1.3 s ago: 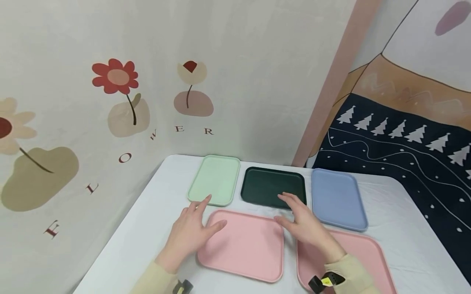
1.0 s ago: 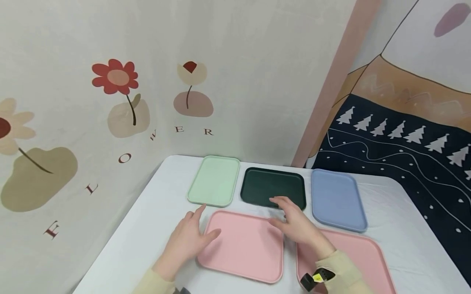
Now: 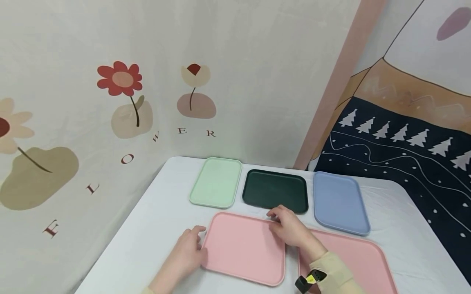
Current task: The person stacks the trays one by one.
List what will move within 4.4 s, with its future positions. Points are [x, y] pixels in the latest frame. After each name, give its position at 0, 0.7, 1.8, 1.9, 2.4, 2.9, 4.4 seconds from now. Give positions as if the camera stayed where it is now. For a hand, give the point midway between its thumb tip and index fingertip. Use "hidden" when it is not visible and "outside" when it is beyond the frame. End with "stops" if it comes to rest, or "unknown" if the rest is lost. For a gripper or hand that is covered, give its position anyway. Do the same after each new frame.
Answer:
pink tray: [244, 248] [244, 248] [247, 244] [249, 243] [256, 240] [264, 237] [266, 232]
left hand: [198, 240] [197, 244] [206, 221] [208, 218] [220, 204] [229, 196] [232, 200]
right hand: [262, 221] [257, 221] [267, 224] [269, 226] [279, 232] [288, 237] [288, 248]

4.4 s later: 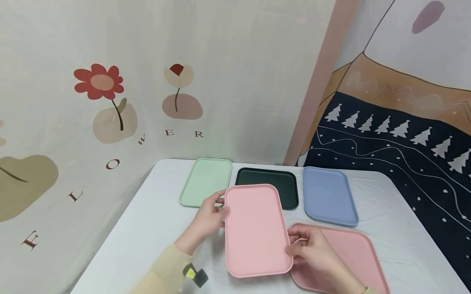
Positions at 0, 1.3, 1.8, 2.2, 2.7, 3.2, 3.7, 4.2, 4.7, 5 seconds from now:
pink tray: [257, 229] [254, 242] [256, 246] [255, 248] stops
left hand: [222, 199] [225, 210] [228, 214] [227, 218] [226, 223] [225, 224] [227, 220] [246, 226] [272, 242] [285, 249]
right hand: [278, 244] [276, 260] [278, 269] [279, 266] [279, 264] [278, 264] [284, 259] [311, 248] [338, 234] [342, 232]

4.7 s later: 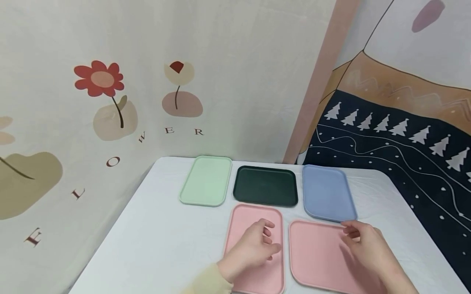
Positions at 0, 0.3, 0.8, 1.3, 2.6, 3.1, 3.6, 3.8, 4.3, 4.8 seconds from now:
pink tray: [336, 257] [336, 257] [336, 257] [336, 257] [339, 258] [339, 258] [337, 257] [336, 256] [328, 255] [318, 254]
left hand: [272, 239] [284, 246] [291, 252] [289, 254] [288, 248] [291, 250] [284, 242] [280, 237] [275, 218] [270, 209]
right hand: [337, 231] [341, 229] [346, 230] [345, 228] [349, 230] [354, 230] [356, 232] [357, 235] [355, 249] [348, 267]

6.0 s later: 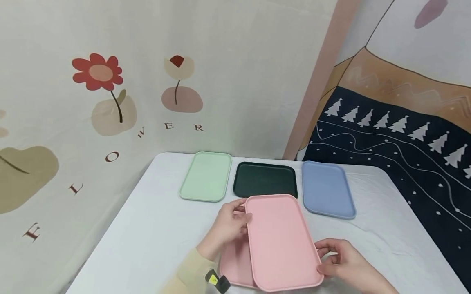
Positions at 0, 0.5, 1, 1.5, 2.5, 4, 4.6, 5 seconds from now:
pink tray: [283, 241] [264, 241] [256, 242] [254, 242] [255, 240] stops
left hand: [243, 207] [233, 208] [228, 209] [227, 210] [227, 210] [273, 176] [293, 177] [301, 184]
right hand: [310, 260] [287, 264] [279, 266] [277, 267] [276, 266] [338, 195] [348, 189] [348, 193]

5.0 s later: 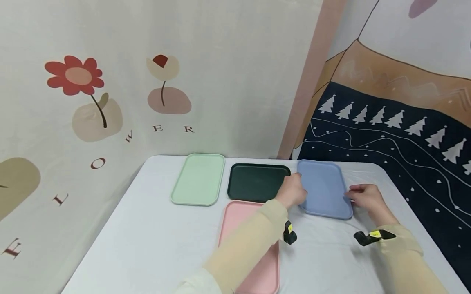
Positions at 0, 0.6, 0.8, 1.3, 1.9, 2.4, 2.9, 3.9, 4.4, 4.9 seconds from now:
blue tray: [325, 189] [325, 189] [326, 189] [327, 186] [327, 178] [312, 181] [289, 196] [259, 224] [253, 238] [250, 245]
left hand: [295, 184] [298, 193] [296, 189] [293, 190] [291, 177] [278, 179] [255, 190] [225, 211] [219, 225] [215, 232]
right hand: [344, 192] [344, 194] [345, 194] [346, 191] [347, 183] [333, 187] [312, 202] [281, 230] [275, 241] [271, 251]

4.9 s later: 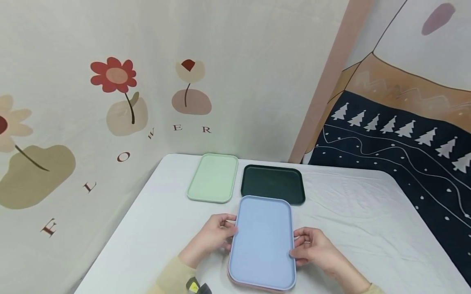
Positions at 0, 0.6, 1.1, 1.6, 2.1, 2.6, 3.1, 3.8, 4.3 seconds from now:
left hand: [231, 226] [230, 228] [230, 228] [229, 226] [226, 207] [231, 190] [236, 183] stops
right hand: [285, 246] [284, 250] [284, 249] [285, 246] [299, 218] [303, 198] [301, 190] stops

